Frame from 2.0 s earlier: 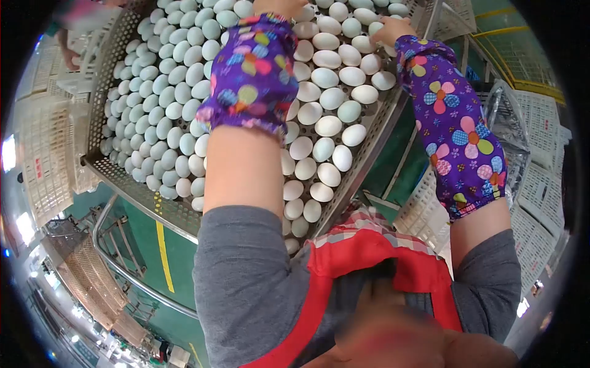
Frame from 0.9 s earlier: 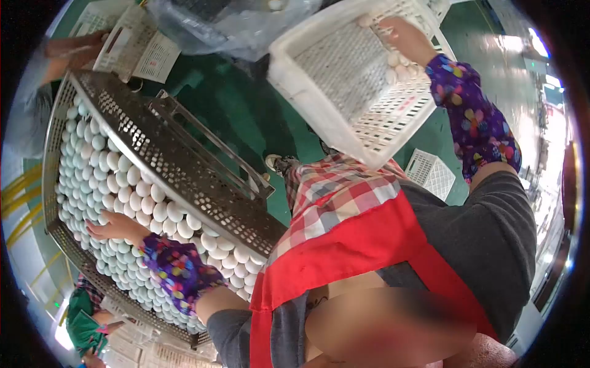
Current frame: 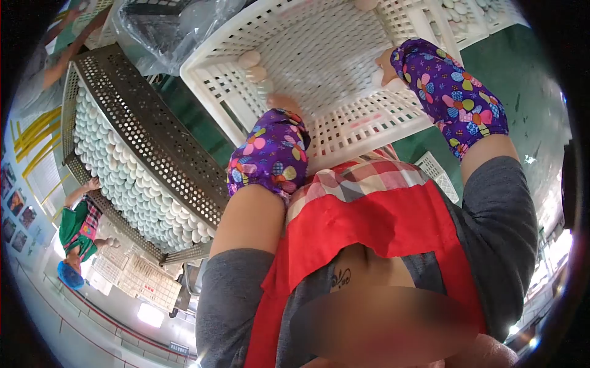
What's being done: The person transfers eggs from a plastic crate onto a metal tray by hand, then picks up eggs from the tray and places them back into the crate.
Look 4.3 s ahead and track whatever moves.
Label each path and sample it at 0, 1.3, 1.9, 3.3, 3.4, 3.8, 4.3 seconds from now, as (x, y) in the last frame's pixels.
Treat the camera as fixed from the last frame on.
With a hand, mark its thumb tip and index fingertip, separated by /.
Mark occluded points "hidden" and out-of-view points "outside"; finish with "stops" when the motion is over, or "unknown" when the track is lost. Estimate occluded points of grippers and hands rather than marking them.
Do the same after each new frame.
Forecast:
pair of white eggs: (386, 81) (373, 63) (105, 169) hidden hidden hidden hidden
left hand: (296, 114)/(294, 102) (169, 198)/(160, 177) (166, 197)/(160, 195) (147, 183)/(131, 182) (154, 177)/(139, 172) (307, 108)/(308, 97) (347, 94)/(349, 83)
right hand: (387, 86)/(382, 66) (362, 65)/(357, 55) (112, 163)/(100, 153) (91, 134)/(88, 133) (127, 65)/(125, 62) (380, 72)/(378, 61) (382, 84)/(380, 68)

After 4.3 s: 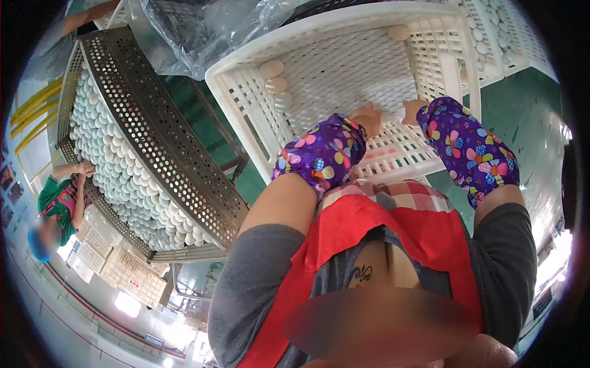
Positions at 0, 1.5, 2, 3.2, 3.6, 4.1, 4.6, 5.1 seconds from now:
white egg: (398, 33) (389, 32) (381, 54) (121, 111) (116, 123) (113, 129) hidden hidden
white egg: (382, 123) (382, 123) (358, 82) (131, 208) hidden hidden hidden hidden
left hand: (374, 127)/(376, 115) (338, 103)/(341, 87) (344, 103)/(347, 88) (142, 198)/(136, 195) (130, 189)/(126, 187) (129, 173)/(120, 172) (133, 175)/(125, 177) (140, 197)/(126, 197)
right hand: (407, 122)/(407, 104) (368, 44)/(372, 29) (374, 71)/(372, 59) (135, 119)/(122, 91) (124, 126)/(115, 111) (118, 130)/(110, 117) (104, 159)/(98, 151) (307, 82)/(304, 61)

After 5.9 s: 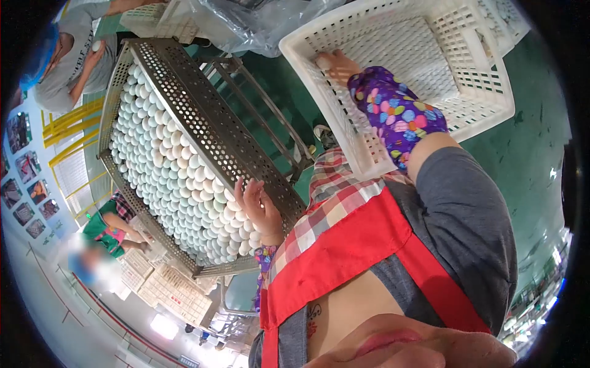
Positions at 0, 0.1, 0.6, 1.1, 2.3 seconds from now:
white egg: (324, 61) (330, 60) (296, 132) (222, 198) (168, 256)
cream egg: hidden hidden (340, 148) (267, 195) (165, 237)
left hand: (261, 194)/(254, 180) (262, 192)/(256, 179) (259, 159)/(279, 140) (245, 190)/(222, 181) (169, 253)/(164, 242)
right hand: (329, 69)/(320, 57) (331, 64)/(326, 52) (308, 133)/(288, 113) (249, 184)/(248, 175) (267, 132)/(248, 116)

